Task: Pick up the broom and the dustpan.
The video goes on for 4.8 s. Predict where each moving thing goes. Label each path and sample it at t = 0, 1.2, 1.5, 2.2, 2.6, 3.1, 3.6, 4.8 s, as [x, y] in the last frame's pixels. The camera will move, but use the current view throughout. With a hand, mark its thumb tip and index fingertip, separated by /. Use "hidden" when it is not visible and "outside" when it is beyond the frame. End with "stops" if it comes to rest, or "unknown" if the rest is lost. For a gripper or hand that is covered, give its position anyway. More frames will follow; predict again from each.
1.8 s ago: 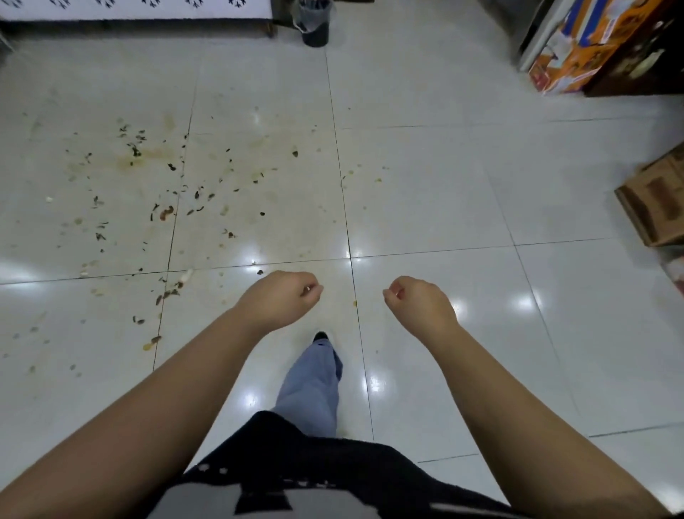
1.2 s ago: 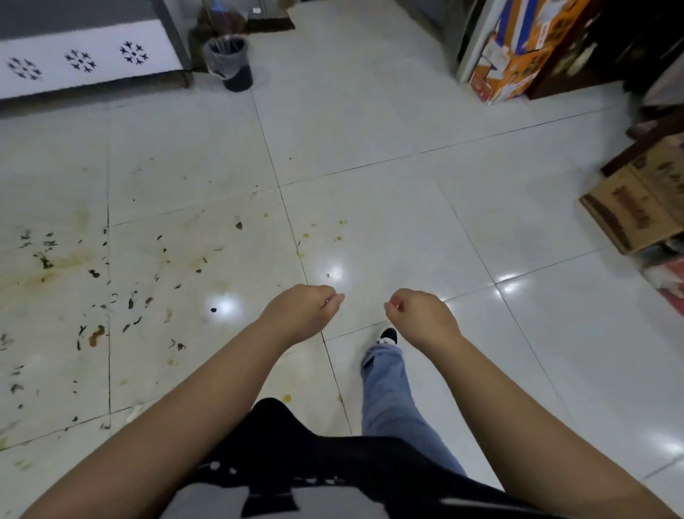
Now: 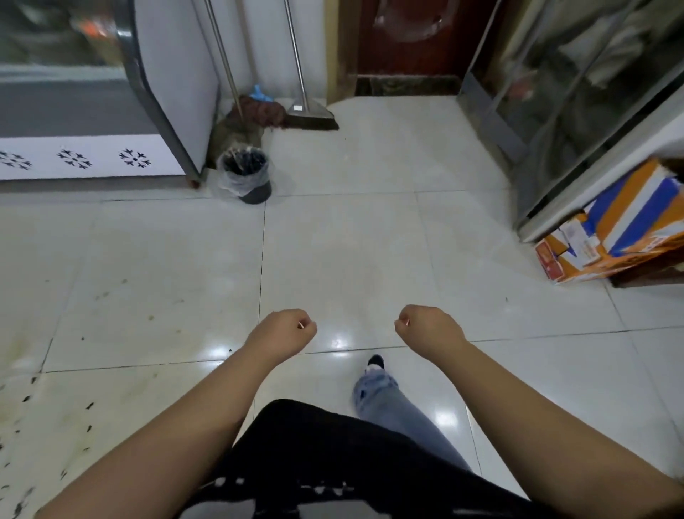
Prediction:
grey broom with metal handle: [299, 70] [299, 70] [299, 70] [299, 70] [299, 70] outside outside outside
left hand: [313, 319]/[311, 329] outside/[293, 3] outside outside outside outside outside outside
right hand: [402, 312]/[403, 316] outside/[331, 1] outside outside outside outside outside outside

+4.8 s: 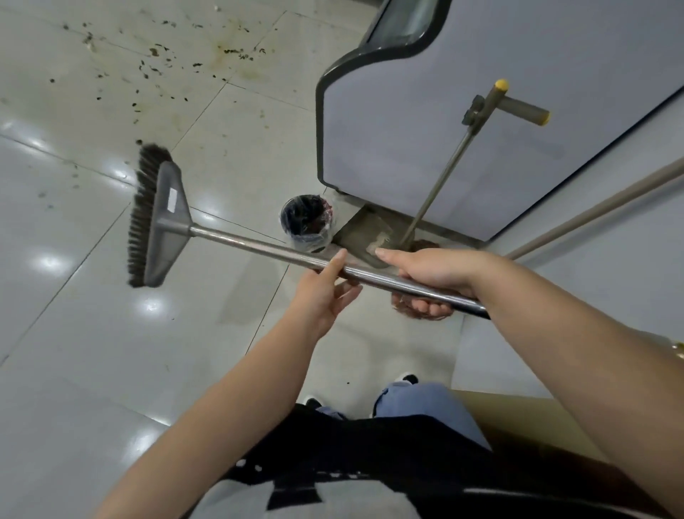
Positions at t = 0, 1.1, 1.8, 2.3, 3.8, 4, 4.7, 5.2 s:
grey broom with metal handle: [294, 257] [490, 240] [538, 242] [550, 238] [389, 263] [367, 263] [375, 319] [351, 316]
long-handled grey dustpan: [374, 235] [374, 235] [461, 162] [452, 177] [260, 396] [230, 422] [253, 397] [254, 409]
left hand: [344, 251]/[351, 260] [512, 130]/[504, 140] [512, 121]/[500, 106] [499, 117]/[490, 125] [236, 240]/[238, 252] [188, 263]/[184, 268] [91, 326]/[104, 337] outside
right hand: [371, 245]/[395, 302] [578, 180]/[612, 171] [647, 165]/[680, 157] [652, 162]/outside [420, 262]/[439, 267] [384, 256]/[408, 259] [407, 342]/[422, 343] [373, 339]/[388, 346]

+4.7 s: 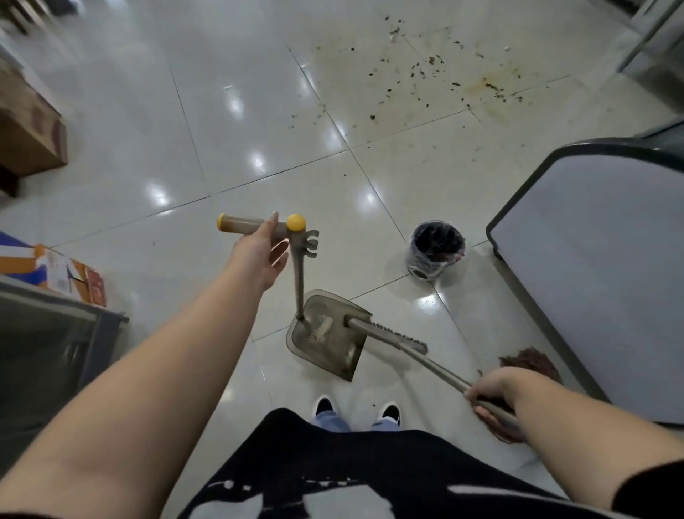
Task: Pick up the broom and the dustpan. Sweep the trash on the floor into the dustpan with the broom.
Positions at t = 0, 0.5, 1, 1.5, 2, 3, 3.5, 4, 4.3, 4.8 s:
grey broom with metal handle: [444, 373] [417, 356] [393, 352] [369, 326] [372, 266] [394, 82] [372, 72] [369, 65] [364, 47] [386, 37]
long-handled grey dustpan: [326, 334] [321, 342] [298, 334] [293, 334] [268, 267] [339, 65] [313, 33] [314, 18] [314, 21] [317, 24]
left hand: [277, 212]/[278, 224] [204, 215]/[197, 234] [239, 235]/[214, 235] [256, 245]/[236, 258] [254, 162]/[236, 169] outside outside outside outside outside
right hand: [467, 406]/[484, 417] [439, 377]/[450, 392] [412, 375]/[420, 388] [389, 344]/[390, 362] [384, 283]/[392, 305] [408, 102]/[417, 102] [385, 80]/[388, 77] [383, 69]/[392, 68] [370, 51]/[375, 47] [397, 36]/[400, 36]

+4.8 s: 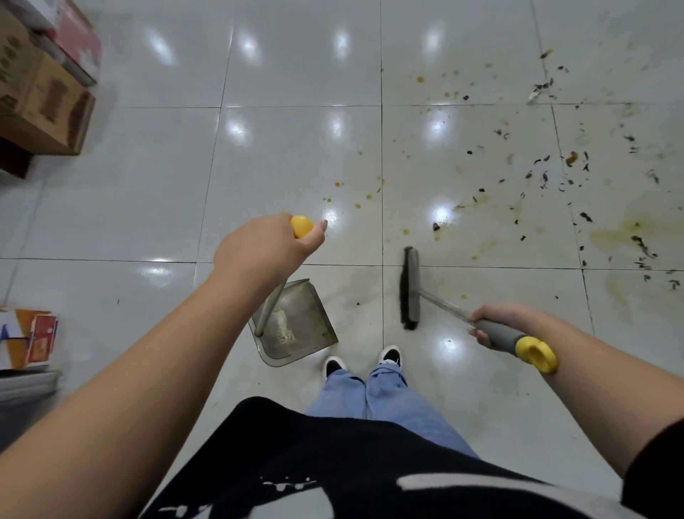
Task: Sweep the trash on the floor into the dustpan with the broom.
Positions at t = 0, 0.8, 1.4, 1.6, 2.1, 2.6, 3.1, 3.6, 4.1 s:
grey broom with metal handle: [451, 309] [441, 253] [570, 194] [612, 197] [522, 214] [554, 207] [630, 260] outside outside
long-handled grey dustpan: [292, 322] [337, 262] [461, 165] [464, 161] [442, 160] [434, 153] [502, 164] [631, 226] outside
left hand: [320, 219]/[289, 242] [364, 156]/[323, 165] [511, 75]/[475, 86] [519, 71]/[485, 80] [532, 75]/[493, 83] [543, 100]/[490, 95] [590, 114]/[548, 99] outside/[683, 161] outside
right hand: [469, 323]/[472, 330] [453, 258]/[450, 269] [608, 193]/[605, 202] [627, 206]/[627, 211] [556, 223]/[554, 226] [575, 224]/[571, 230] [653, 287]/[656, 284] outside outside

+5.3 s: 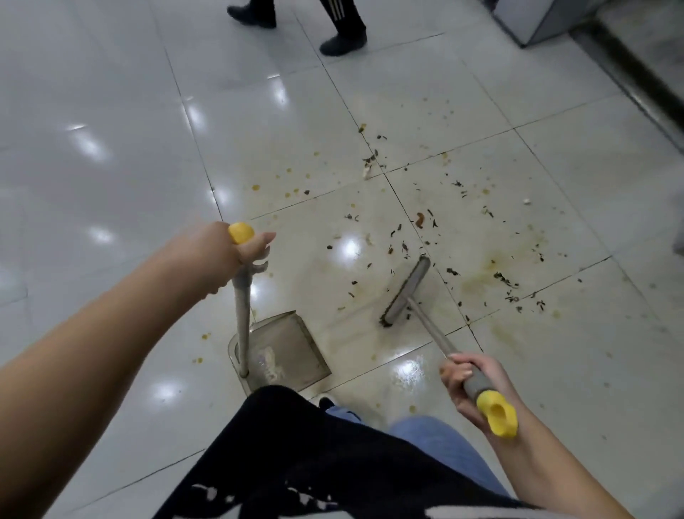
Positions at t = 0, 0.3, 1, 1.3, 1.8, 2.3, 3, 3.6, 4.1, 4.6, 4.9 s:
grey broom with metal handle: [436, 334] [371, 298] [420, 244] [447, 253] [330, 321] [295, 363] [413, 306] [355, 258] [396, 216] [380, 248] [374, 266]
long-handled grey dustpan: [278, 353] [264, 344] [335, 309] [343, 328] [336, 443] outside outside [303, 369] [316, 281] [322, 300] [305, 324]
left hand: [273, 233]/[232, 266] [265, 237]/[230, 271] [314, 221]/[291, 253] [314, 253]/[293, 280] [253, 360]/[245, 410] [205, 467]/outside [216, 426]/[194, 479] [256, 295]/[235, 331] [293, 201]/[273, 225] [303, 211]/[284, 239] [280, 229]/[262, 260]
right hand: [453, 369]/[456, 356] [394, 308]/[404, 307] [443, 239]/[447, 232] [455, 255]/[464, 251] [353, 315]/[357, 307] [310, 330]/[313, 330] [421, 301]/[420, 301] [376, 246]/[379, 243] [417, 211]/[414, 215] [403, 242]/[405, 243] [393, 248]/[390, 255]

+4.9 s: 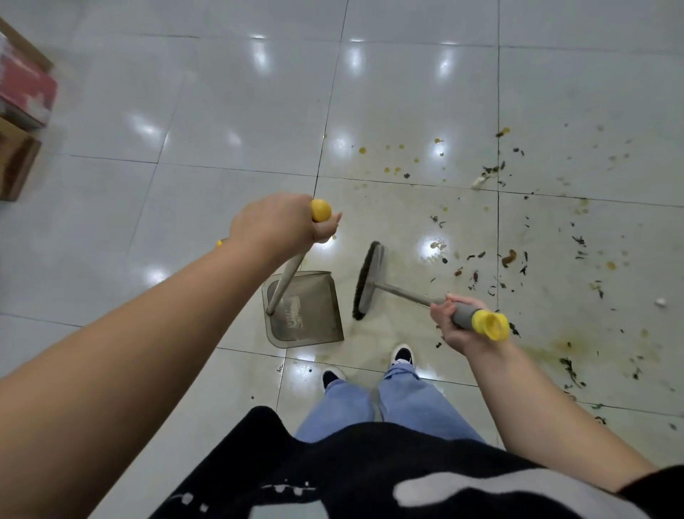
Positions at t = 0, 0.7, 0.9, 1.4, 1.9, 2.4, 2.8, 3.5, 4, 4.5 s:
grey broom with metal handle: [411, 296] [443, 318] [404, 315] [465, 355] [566, 382] [665, 468] [626, 465] [615, 445] [596, 392] [634, 403]
long-handled grey dustpan: [301, 309] [288, 325] [278, 315] [311, 337] [362, 344] [452, 356] [496, 362] [495, 356] [479, 358] [480, 357]
scattered food scraps: [502, 262] [502, 262] [502, 262] [502, 262] [502, 262] [502, 262] [502, 262] [549, 298] [556, 307] [623, 332]
left hand: [336, 211]/[301, 230] [335, 226]/[300, 241] [331, 211]/[294, 226] [348, 247]/[310, 259] [427, 255]/[383, 258] [519, 257]/[477, 261] [583, 274]/[545, 277] [583, 267]/[535, 266] [564, 272]/[512, 266] [561, 273]/[515, 270]
right hand: [442, 292]/[433, 297] [469, 335]/[465, 336] [435, 331]/[425, 331] [506, 362]/[493, 367] [611, 413]/[607, 415] outside [612, 477]/[637, 486] [606, 469]/[634, 480] [622, 420]/[605, 409] [620, 421]/[642, 424]

